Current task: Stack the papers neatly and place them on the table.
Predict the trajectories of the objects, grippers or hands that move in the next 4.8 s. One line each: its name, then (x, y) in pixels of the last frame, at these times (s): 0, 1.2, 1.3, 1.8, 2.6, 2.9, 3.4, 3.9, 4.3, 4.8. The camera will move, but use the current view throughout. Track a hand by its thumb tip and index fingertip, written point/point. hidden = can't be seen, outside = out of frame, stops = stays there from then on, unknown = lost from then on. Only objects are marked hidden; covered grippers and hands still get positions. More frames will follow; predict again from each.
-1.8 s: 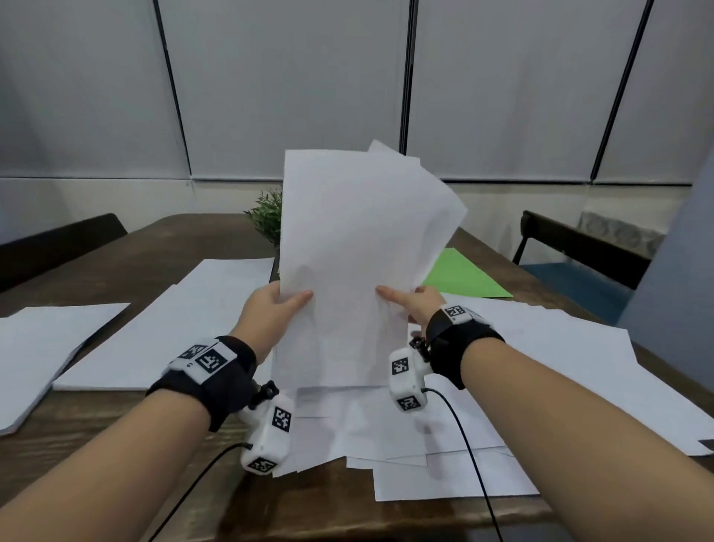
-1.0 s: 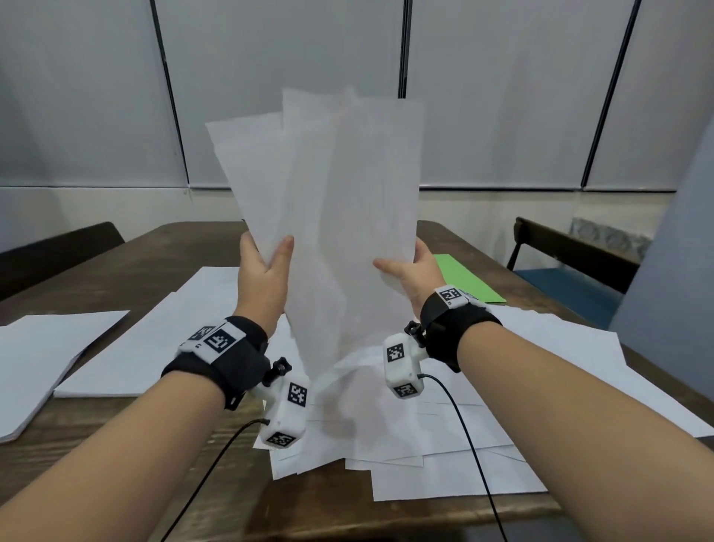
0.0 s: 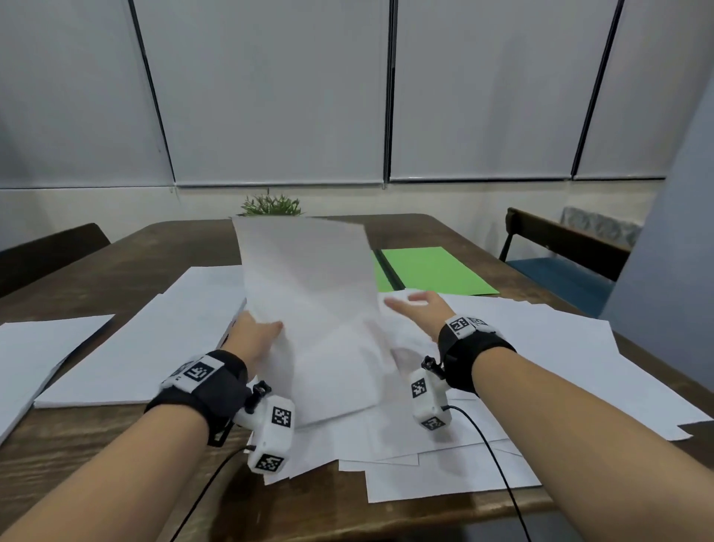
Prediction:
stack of white paper: (315, 315) (345, 366) (344, 364) (345, 366) (339, 369) (338, 358) (327, 305) (325, 264) (322, 260) (357, 293)
few white paper sheets: (474, 346) (439, 276) (437, 271) (417, 215) hidden hidden hidden hidden hidden hidden
left hand: (283, 324)/(276, 319) (298, 351)/(274, 357) (296, 347)/(274, 354) (278, 325)/(270, 360) (301, 345)/(278, 368) (288, 348)/(273, 360) (276, 308)/(282, 285) (281, 249)/(250, 225) (274, 249)/(245, 225) (298, 298)/(289, 307)

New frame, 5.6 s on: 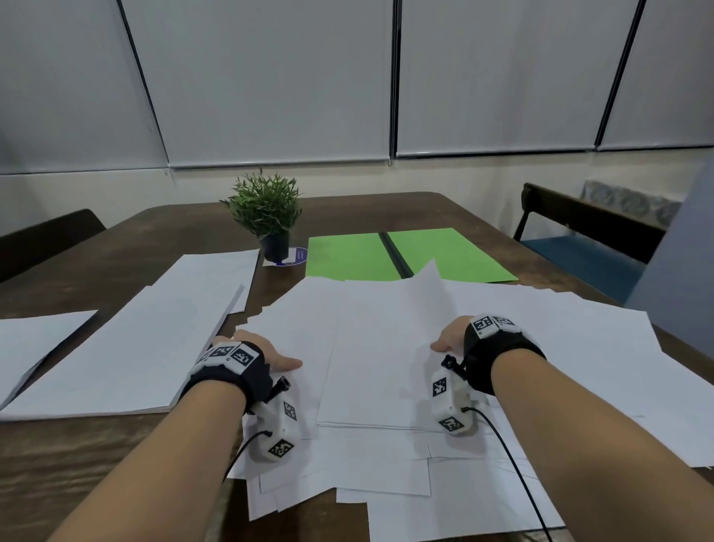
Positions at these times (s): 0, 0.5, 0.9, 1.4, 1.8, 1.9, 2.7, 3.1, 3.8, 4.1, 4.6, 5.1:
stack of white paper: (385, 352) (385, 353) (387, 352) (385, 351) (395, 352) (395, 351) (382, 349) (384, 335) (388, 338) (389, 335) (351, 281) (316, 233)
few white paper sheets: (296, 341) (296, 341) (296, 341) (303, 342) (264, 265) (258, 256) hidden hidden hidden hidden hidden hidden
white paper sheet: hidden hidden hidden hidden hidden hidden (291, 319) (277, 292) hidden hidden hidden hidden
left hand: (306, 353)/(255, 335) (301, 358)/(268, 341) (303, 353)/(267, 341) (268, 336)/(249, 349) (199, 275)/(187, 291) (196, 270)/(182, 287) (326, 349)/(301, 356) (228, 310)/(222, 310) (337, 340)/(322, 350) (341, 337)/(329, 348) (308, 258)/(297, 256) (257, 251)/(257, 242)
right hand: (433, 340)/(451, 338) (434, 343)/(454, 341) (435, 340)/(453, 341) (437, 341)/(454, 340) (436, 342)/(458, 338) (434, 341)/(455, 338) (437, 335)/(455, 339) (443, 333)/(457, 337) (454, 294)/(442, 325) (439, 354)/(434, 344) (412, 300)/(394, 277) (373, 279)/(372, 268)

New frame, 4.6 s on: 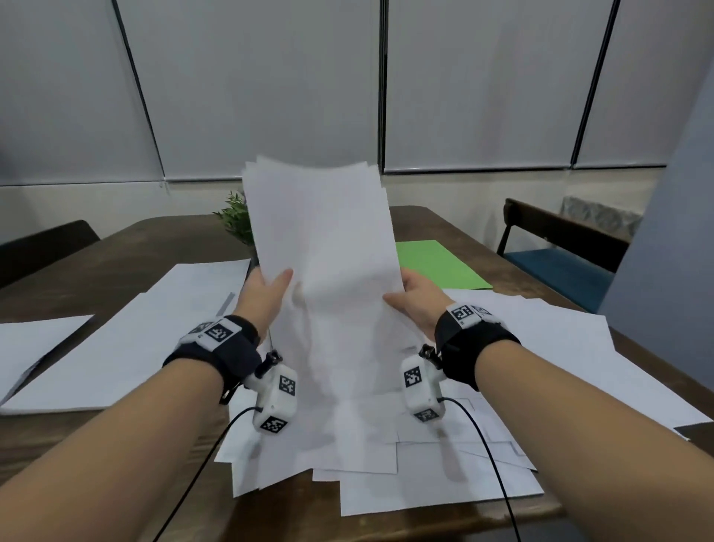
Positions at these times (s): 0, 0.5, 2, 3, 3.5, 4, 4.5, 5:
stack of white paper: (331, 285) (300, 241) (282, 261) (282, 280) (310, 350) stops
left hand: (292, 264)/(283, 263) (245, 256)/(245, 249) (226, 284)/(226, 290) (236, 298)/(229, 292) (254, 349)/(246, 363) (259, 358)/(242, 371) (259, 363)/(237, 379) (257, 365)/(240, 375)
right hand: (385, 301)/(370, 282) (351, 283)/(351, 273) (311, 301)/(318, 286) (324, 302)/(329, 291) (369, 342)/(397, 349) (387, 368)/(411, 367) (381, 374)/(404, 364) (362, 372)/(402, 363)

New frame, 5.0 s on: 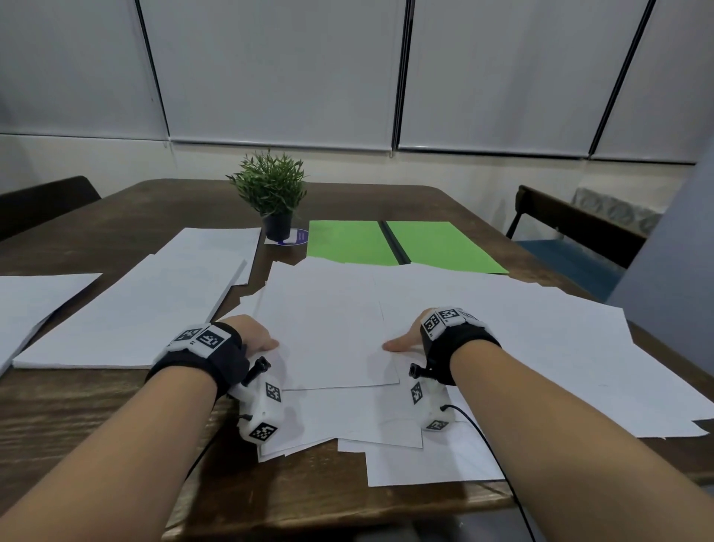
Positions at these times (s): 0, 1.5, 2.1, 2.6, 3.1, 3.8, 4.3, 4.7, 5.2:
few white paper sheets: (407, 316) (387, 315) (397, 313) (403, 288) (417, 167) hidden hidden hidden hidden
left hand: (278, 334)/(258, 343) (278, 332)/(254, 345) (274, 324)/(255, 342) (277, 326)/(256, 340) (269, 311)/(262, 326) (290, 319)/(272, 327) (282, 316)/(263, 331) (278, 330)/(258, 339) (278, 335)/(256, 342)
right hand: (383, 348)/(421, 342) (379, 318)/(401, 322) (398, 305)/(405, 306) (422, 283)/(444, 282) (445, 141)/(462, 129) (375, 325)/(397, 323) (443, 319)/(469, 320) (397, 330)/(418, 336) (460, 349)/(493, 354)

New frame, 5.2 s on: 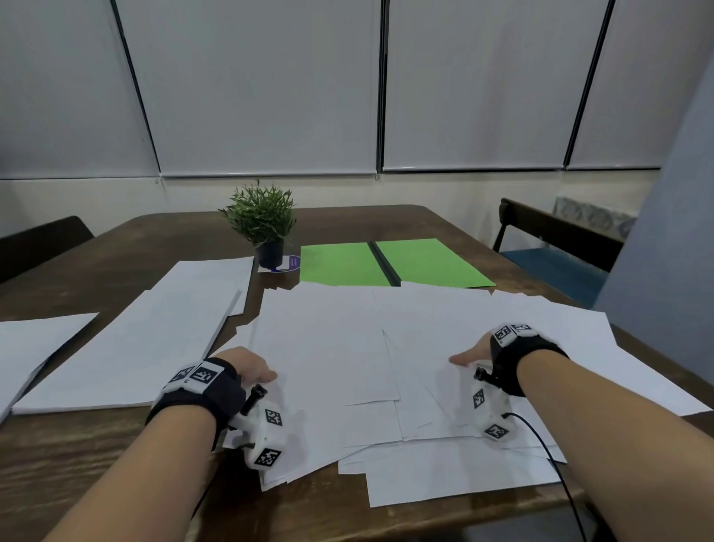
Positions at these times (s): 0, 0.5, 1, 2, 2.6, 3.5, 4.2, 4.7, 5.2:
few white paper sheets: (437, 358) (430, 354) (437, 355) (371, 346) (433, 361) (388, 379) (388, 382) (387, 377) (408, 217)
left hand: (275, 362)/(254, 371) (277, 363)/(254, 372) (278, 361)/(256, 371) (282, 316)/(273, 339) (290, 361)/(265, 363) (279, 356)/(261, 365) (296, 378)/(263, 375) (295, 377)/(262, 375) (269, 357)/(260, 365)
right hand: (452, 363)/(484, 366) (444, 356)/(475, 367) (459, 359)/(490, 361) (374, 336)/(394, 339) (444, 354)/(477, 369) (398, 361)/(431, 349) (402, 367)/(433, 358) (405, 355)/(424, 348) (428, 212)/(437, 207)

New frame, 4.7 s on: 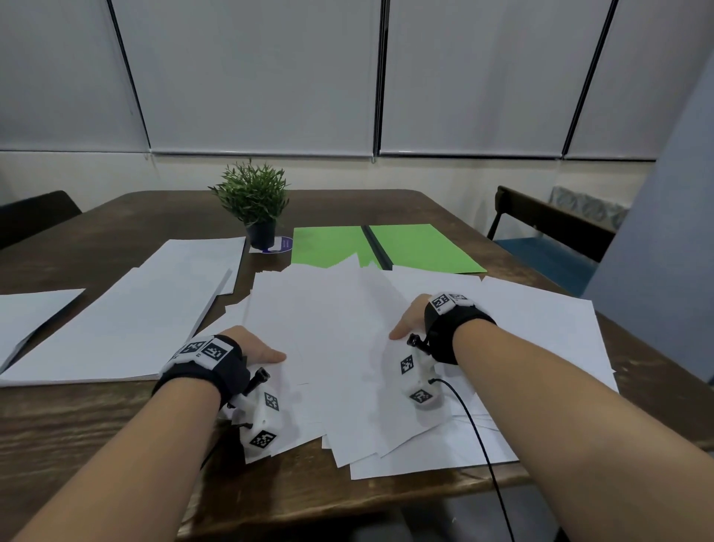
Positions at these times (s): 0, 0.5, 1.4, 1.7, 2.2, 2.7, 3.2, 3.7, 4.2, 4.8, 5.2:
stack of white paper: (310, 332) (310, 330) (317, 341) (312, 266) (284, 242) (278, 244) (277, 243) (365, 345) (360, 346) stops
few white paper sheets: (374, 358) (400, 199) hidden hidden hidden hidden hidden hidden hidden hidden hidden
white paper sheet: hidden hidden hidden hidden hidden hidden hidden (468, 333) (473, 339) (479, 333) (490, 291)
left hand: (283, 356)/(249, 353) (257, 336)/(248, 344) (281, 341)/(265, 333) (263, 291)/(259, 271) (237, 221)/(205, 212) (232, 228)/(198, 210) (237, 269)/(225, 256) (318, 327)/(311, 326) (322, 307)/(301, 319) (323, 315)/(306, 333) (320, 322)/(299, 335)
right hand: (392, 337)/(412, 330) (419, 193)/(428, 189) (364, 325)/(375, 324) (355, 261)/(364, 268) (329, 241)/(349, 223) (308, 248)/(330, 226) (305, 260)/(322, 241) (474, 307)/(505, 298) (489, 330)/(515, 329) (492, 343)/(515, 337) (523, 297)/(530, 293)

